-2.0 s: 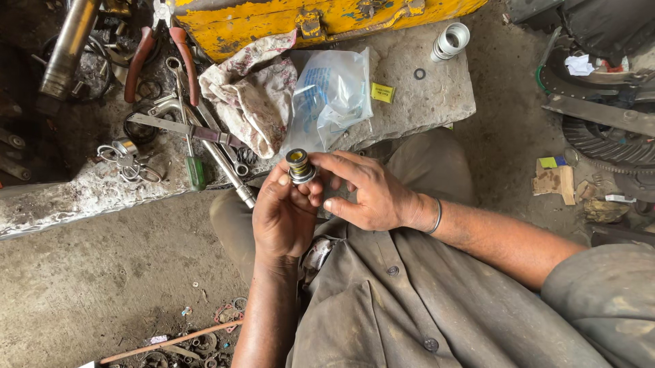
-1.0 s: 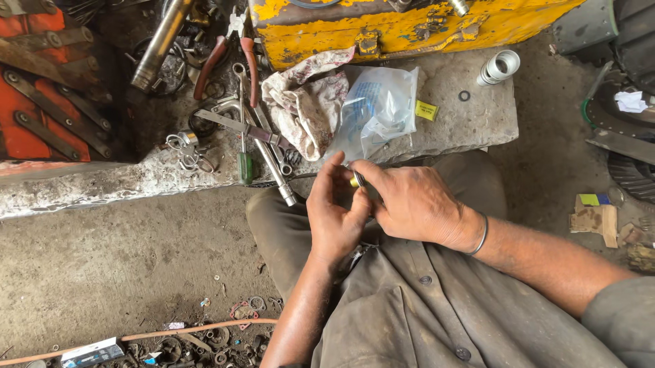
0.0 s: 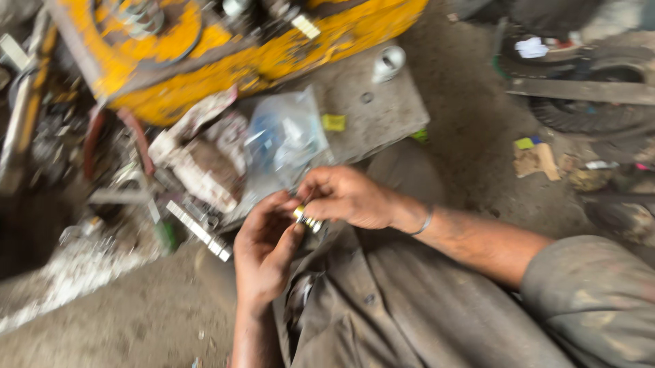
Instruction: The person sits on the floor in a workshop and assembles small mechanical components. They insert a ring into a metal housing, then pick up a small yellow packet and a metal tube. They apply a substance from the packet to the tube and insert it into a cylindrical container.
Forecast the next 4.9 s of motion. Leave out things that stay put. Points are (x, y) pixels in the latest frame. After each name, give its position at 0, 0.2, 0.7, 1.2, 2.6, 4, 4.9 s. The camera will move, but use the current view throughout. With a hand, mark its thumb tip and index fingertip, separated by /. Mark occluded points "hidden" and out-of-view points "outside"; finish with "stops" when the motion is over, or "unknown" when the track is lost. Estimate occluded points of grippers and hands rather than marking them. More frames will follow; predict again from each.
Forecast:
small metal valve insert with yellow stem: (308, 218) (324, 210) (409, 57) (389, 64) (387, 59) (371, 114) (334, 195)
silver cylindrical metal housing: (388, 63) (388, 63) (388, 63) (388, 63) (388, 63) (359, 126) (311, 209)
left hand: (297, 228)/(285, 196) (315, 221)/(298, 183) (360, 169)/(352, 153) (356, 184)/(350, 170) (355, 191)/(349, 176) (344, 189)/(331, 159) (317, 216)/(315, 184)
right hand: (310, 212)/(303, 204) (325, 210)/(314, 199) (399, 70)/(407, 52) (386, 76)/(393, 54) (384, 59)/(388, 49) (362, 142)/(356, 105) (341, 196)/(334, 188)

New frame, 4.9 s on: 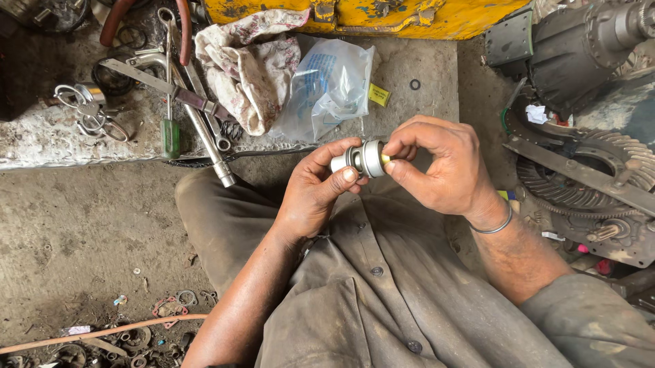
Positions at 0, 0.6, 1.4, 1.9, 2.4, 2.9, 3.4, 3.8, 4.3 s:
small metal valve insert with yellow stem: (382, 158) (379, 163) (359, 172) (354, 178) hidden hidden hidden (352, 154) (351, 164)
silver cylindrical metal housing: (360, 159) (359, 164) (361, 174) (354, 180) (354, 165) (357, 159) (351, 153) (347, 155) (349, 165)
left hand: (355, 171)/(359, 143) (354, 177)/(360, 148) (353, 181)/(361, 157) (348, 182)/(359, 164) (365, 179)/(354, 146) (379, 172)/(356, 133) (363, 165)/(335, 154) (349, 164)/(340, 154) (337, 171)/(327, 163)
right hand: (392, 160)/(392, 150) (388, 162)/(391, 153) (385, 180)/(389, 169) (377, 182)/(367, 162) (381, 163)/(363, 147) (377, 152)/(354, 155) (379, 155)/(361, 149) (372, 159)/(359, 153) (373, 174)/(365, 156)

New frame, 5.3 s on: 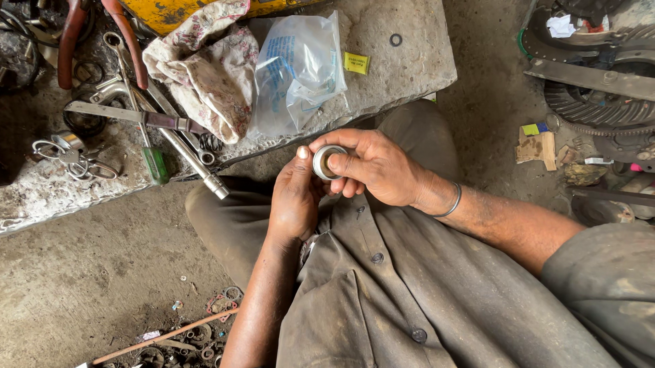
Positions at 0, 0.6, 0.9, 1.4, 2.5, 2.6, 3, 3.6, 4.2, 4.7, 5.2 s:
small metal valve insert with yellow stem: hidden (415, 54) (414, 57) (399, 59) (418, 69) stops
silver cylindrical metal housing: (330, 163) (413, 54) (408, 60) (398, 63) (415, 72) stops
stained white patterned rag: (202, 72) (202, 72) (202, 72) (202, 72) (202, 72) (202, 72) (202, 72) (202, 72) (214, 55) (172, 23) (121, 54)
left hand: (300, 148)/(330, 155) (311, 151)/(329, 147) (314, 153)/(329, 147) (315, 151)/(327, 144) (85, 136)/(68, 119) (93, 132)/(79, 116) (76, 110)/(68, 113) (24, 114)/(28, 116) (87, 115)/(86, 114) (79, 104)/(77, 113) (173, 125)/(163, 118)
right hand: (331, 159)/(314, 150) (418, 49)/(407, 38) (423, 48)/(407, 40) (423, 49)/(405, 43) (314, 168)/(304, 154) (308, 176)/(299, 162) (280, 162)/(271, 146) (270, 149)/(259, 132) (236, 116)/(216, 83) (217, 63)/(220, 51) (148, 85)/(128, 66)

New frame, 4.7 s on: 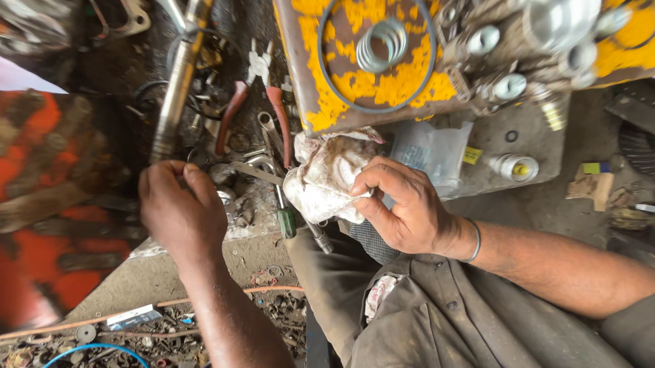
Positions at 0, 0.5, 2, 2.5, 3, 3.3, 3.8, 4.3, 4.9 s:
stained white patterned rag: (330, 176) (293, 232) (477, 198) (451, 216) (366, 157) (314, 151) (324, 178) (359, 201) (345, 201)
left hand: (192, 170)/(188, 176) (309, 260)/(302, 256) (466, 217)/(459, 211) (490, 210)/(458, 200) (410, 205)/(412, 179) (368, 215)/(362, 210) (281, 221)/(285, 220) (333, 207)/(338, 202) (313, 207)/(322, 211)
right hand: (356, 199)/(360, 188) (312, 260)/(294, 238) (480, 269)/(481, 257) (536, 201)/(537, 192) (443, 209)/(444, 198) (374, 217)/(373, 207) (316, 211)/(323, 204) (343, 198)/(341, 180) (352, 181)/(354, 155)

